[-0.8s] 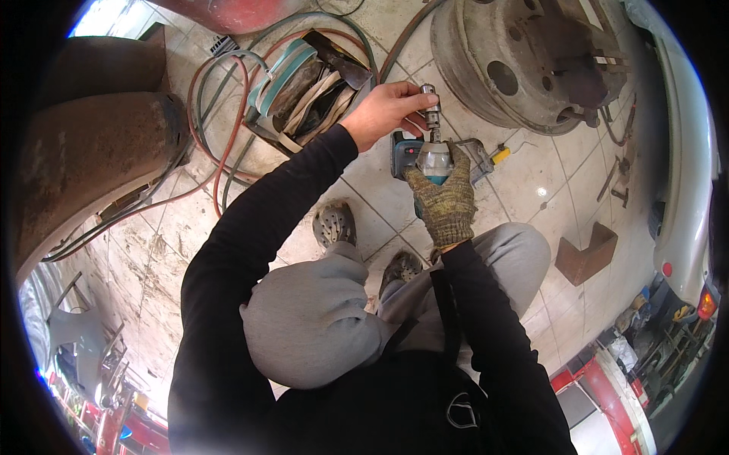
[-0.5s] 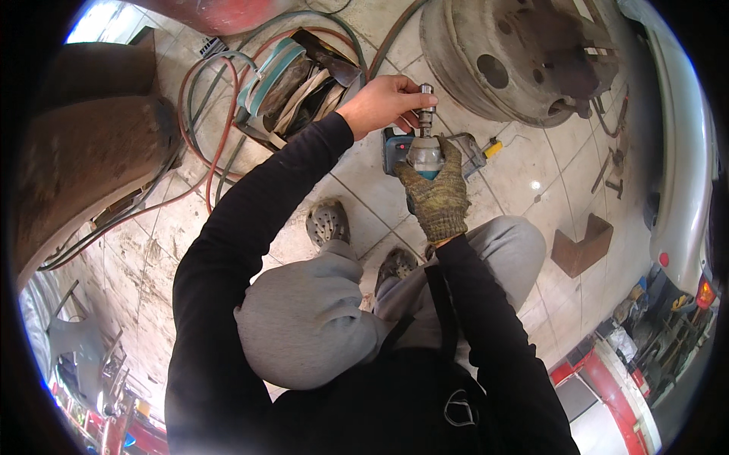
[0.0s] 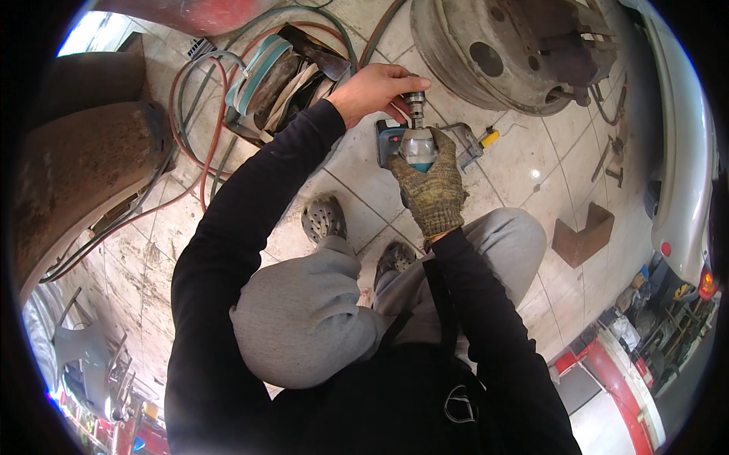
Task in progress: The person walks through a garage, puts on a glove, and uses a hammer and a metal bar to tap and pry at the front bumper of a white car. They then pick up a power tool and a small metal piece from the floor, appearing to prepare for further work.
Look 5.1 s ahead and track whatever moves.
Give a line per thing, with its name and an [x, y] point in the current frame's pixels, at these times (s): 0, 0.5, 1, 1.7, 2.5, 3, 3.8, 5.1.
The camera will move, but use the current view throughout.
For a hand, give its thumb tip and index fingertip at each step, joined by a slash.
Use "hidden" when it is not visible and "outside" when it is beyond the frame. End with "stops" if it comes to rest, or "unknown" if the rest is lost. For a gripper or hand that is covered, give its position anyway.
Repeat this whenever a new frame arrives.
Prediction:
clear tool pouch with teal zipper: [262, 75] [262, 75] [262, 75] [262, 75] [262, 75] [265, 72] [270, 66] [271, 111]
left hand: [428, 82]/[420, 91] [429, 84]/[425, 87] [432, 85]/[419, 83] [437, 95]/[421, 92] [257, 97]/[252, 92] [237, 95]/[230, 78] [261, 84]/[249, 81] [222, 134]/[230, 118]
right hand: [391, 161]/[430, 133] [392, 161]/[429, 132] [389, 162]/[427, 133] [389, 161]/[427, 133] [387, 154]/[400, 135] [310, 158]/[318, 150] [315, 164]/[319, 153] [348, 85]/[299, 90]

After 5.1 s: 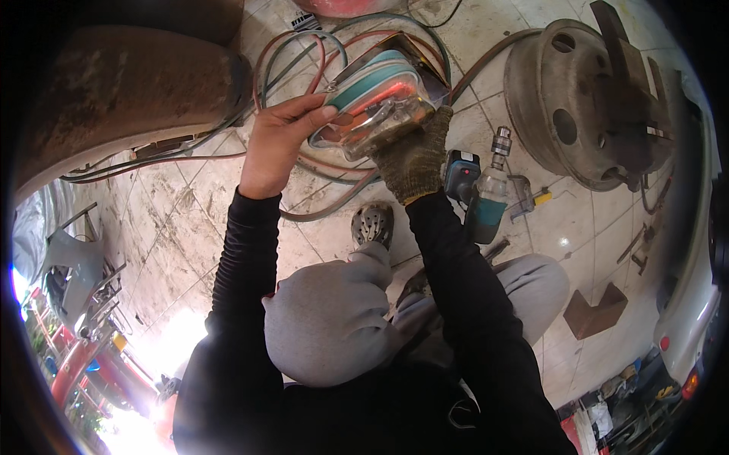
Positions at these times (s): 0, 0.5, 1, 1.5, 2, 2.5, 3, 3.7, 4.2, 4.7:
clear tool pouch with teal zipper: [374, 108] [377, 138] [375, 151] [377, 151] [380, 153] [381, 154] [381, 153] [382, 157] [381, 155] [379, 148]
left hand: [329, 111]/[337, 99] [341, 137]/[345, 129] [335, 147]/[342, 138] [338, 146]/[345, 137] [342, 147]/[349, 139] [346, 150]/[352, 143] [346, 150]/[349, 140] [348, 154]/[353, 146] [340, 150]/[346, 145] [339, 141]/[346, 135]
right hand: [447, 110]/[398, 98] [439, 139]/[401, 126] [431, 151]/[394, 141] [435, 153]/[397, 141] [439, 152]/[398, 137] [439, 156]/[403, 142] [438, 159]/[408, 148] [437, 160]/[407, 149] [439, 164]/[413, 152] [419, 168]/[405, 157]

